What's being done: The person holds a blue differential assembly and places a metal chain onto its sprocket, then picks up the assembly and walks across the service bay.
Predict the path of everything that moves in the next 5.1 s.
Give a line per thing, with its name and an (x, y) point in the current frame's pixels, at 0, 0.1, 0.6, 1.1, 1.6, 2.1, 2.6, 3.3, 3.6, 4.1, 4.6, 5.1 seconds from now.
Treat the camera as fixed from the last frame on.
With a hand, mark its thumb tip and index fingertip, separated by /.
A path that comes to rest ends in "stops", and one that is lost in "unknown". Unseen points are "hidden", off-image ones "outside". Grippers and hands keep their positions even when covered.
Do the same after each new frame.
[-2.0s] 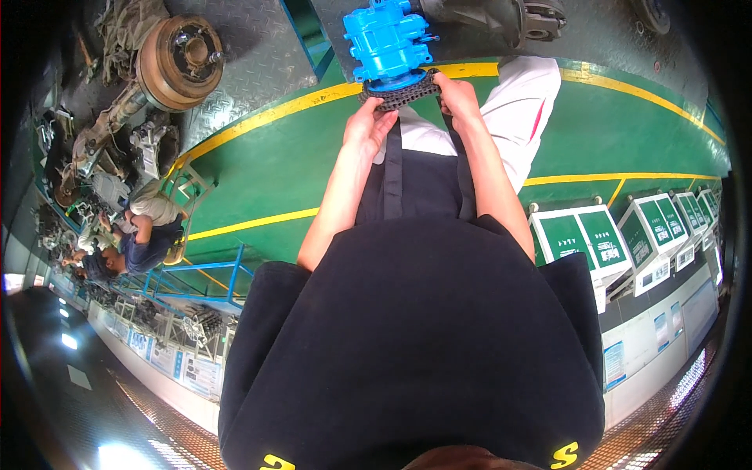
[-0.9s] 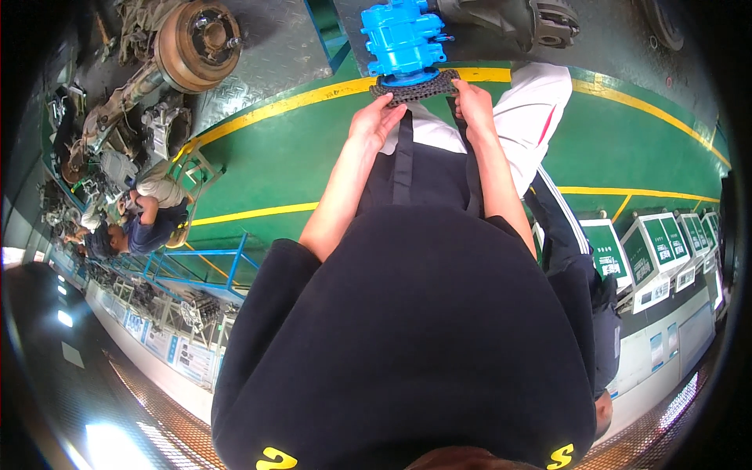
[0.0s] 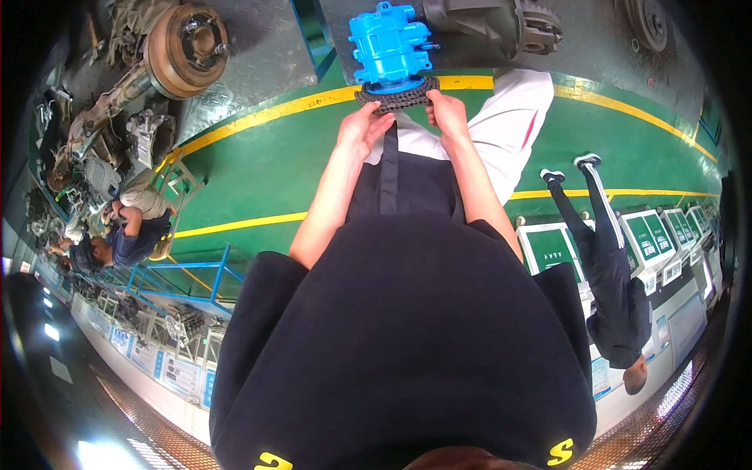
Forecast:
left hand: (376, 102)/(379, 106) (378, 104)/(381, 108) (384, 105)/(385, 110) (385, 104)/(387, 107) (381, 109)/(385, 111) (367, 111)/(371, 113) (364, 97)/(368, 102) (360, 89)/(365, 92) (358, 91)/(363, 92) (357, 90)/(361, 88) (346, 95)/(348, 95) (354, 86)/(354, 86)
right hand: (429, 91)/(425, 105) (432, 91)/(427, 103) (444, 90)/(435, 96) (434, 88)/(427, 95) (431, 86)/(426, 100) (431, 84)/(430, 98) (429, 83)/(430, 97) (431, 75)/(431, 86) (440, 81)/(441, 91) (459, 93)/(457, 104) (456, 107)/(459, 116) (457, 100)/(455, 108)

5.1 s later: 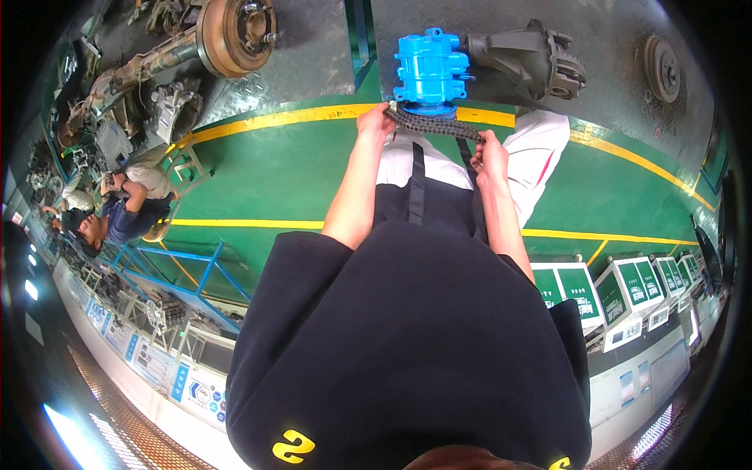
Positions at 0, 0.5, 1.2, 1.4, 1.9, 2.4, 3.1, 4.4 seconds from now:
dark metal roller chain: (435, 126) (432, 126) (432, 125) (434, 122) (427, 118) (423, 94) (419, 92) (453, 127)
left hand: (385, 103)/(384, 103) (395, 101)/(399, 104) (396, 105)/(399, 108) (395, 104)/(399, 107) (383, 104)/(387, 104) (358, 70)/(365, 67) (418, 90)/(413, 82) (439, 138)/(442, 118)
right hand: (482, 132)/(478, 139) (475, 118)/(471, 126) (466, 115)/(468, 126) (474, 119)/(473, 131) (471, 133)/(476, 142) (488, 115)/(492, 106) (462, 115)/(463, 101) (474, 137)/(475, 124)

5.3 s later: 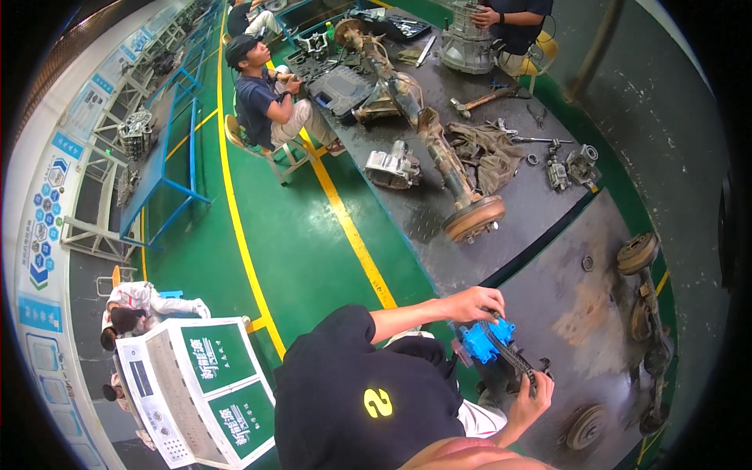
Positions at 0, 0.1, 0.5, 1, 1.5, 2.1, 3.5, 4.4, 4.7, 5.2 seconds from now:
dark metal roller chain: (505, 352) (504, 350) (491, 346) (501, 330) (520, 340) (502, 327) (473, 349) (473, 358) stops
left hand: (495, 325)/(502, 317) (486, 315)/(492, 306) (464, 279)/(467, 272) (439, 247)/(442, 241) (439, 242)/(443, 233) (427, 239)/(431, 229) (437, 273)/(443, 266) (416, 288)/(419, 281) (413, 292)/(415, 286) (404, 289)/(407, 285)
right hand: (527, 379)/(535, 374) (530, 384)/(538, 379) (531, 396)/(541, 392) (556, 419)/(566, 413) (587, 438)/(596, 432) (572, 419)/(580, 416) (493, 408)/(500, 406) (502, 424)/(507, 422) stops

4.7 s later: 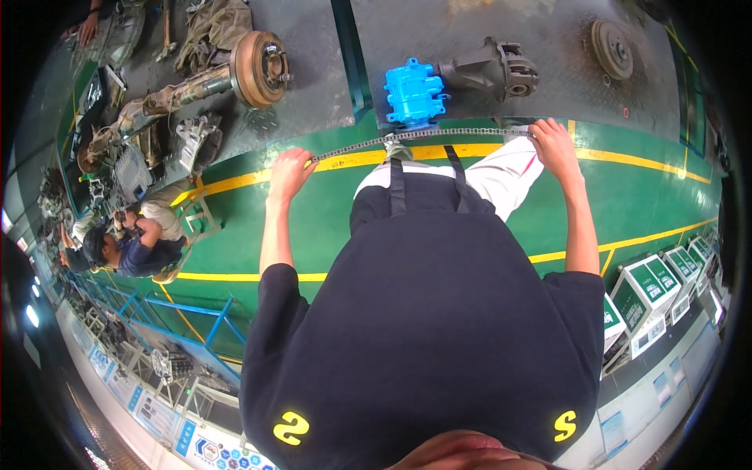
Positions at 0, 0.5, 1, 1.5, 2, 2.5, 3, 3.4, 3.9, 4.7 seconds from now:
dark metal roller chain: (423, 133) (423, 133) (421, 136) (423, 133) (420, 146) (420, 148) (419, 143) (422, 140) (422, 131) (420, 124)
left hand: (316, 164)/(311, 158) (311, 171)/(307, 167) (308, 170)/(304, 165) (318, 162)/(314, 158) (332, 160)/(330, 159) (377, 151)/(368, 150) (389, 145)/(381, 144) (408, 143)/(388, 135) (408, 135)/(399, 121) (404, 131)/(405, 127)
right hand: (533, 138)/(533, 131) (539, 139)/(537, 130) (542, 139)/(540, 128) (533, 133)/(531, 123) (516, 136)/(512, 126) (466, 139)/(473, 139) (449, 131)/(452, 132) (437, 133)/(455, 126) (439, 137)/(440, 124) (434, 129)/(435, 121)

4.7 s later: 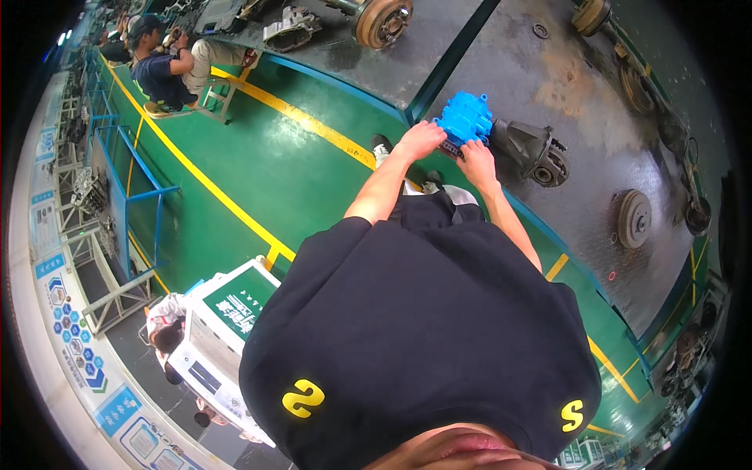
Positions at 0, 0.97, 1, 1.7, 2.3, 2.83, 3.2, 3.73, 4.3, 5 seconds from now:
left hand: (435, 143)/(439, 142) (425, 148)/(426, 145) (424, 148)/(425, 145) (429, 153)/(430, 150) (424, 148)/(426, 145) (430, 146)/(432, 145) (434, 148)/(434, 147) (431, 149)/(433, 148) (424, 151)/(423, 143) (350, 170)/(350, 168)

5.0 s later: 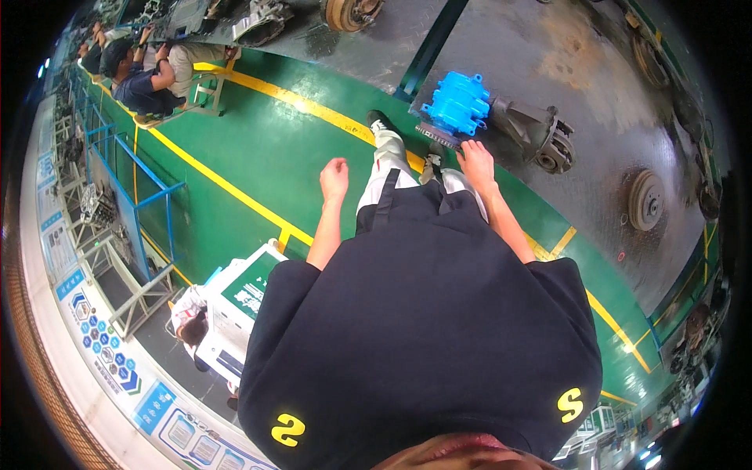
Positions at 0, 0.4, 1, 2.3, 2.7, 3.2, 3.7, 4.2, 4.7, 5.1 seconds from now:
left hand: (343, 163)/(343, 160) (331, 214)/(330, 211) (342, 233)/(341, 229) (349, 239)/(347, 236) (354, 248)/(352, 244) (347, 243)/(344, 238) (350, 241)/(347, 236) (354, 248)/(351, 244) (351, 236)/(348, 232) (354, 243)/(351, 239)
right hand: (459, 154)/(464, 151) (443, 145)/(451, 135) (458, 147)/(467, 137) (444, 140)/(453, 131) (455, 149)/(467, 132) (450, 144)/(460, 130) (443, 140)/(449, 125) (474, 166)/(489, 153) (434, 135)/(438, 126) (434, 137)/(441, 133)

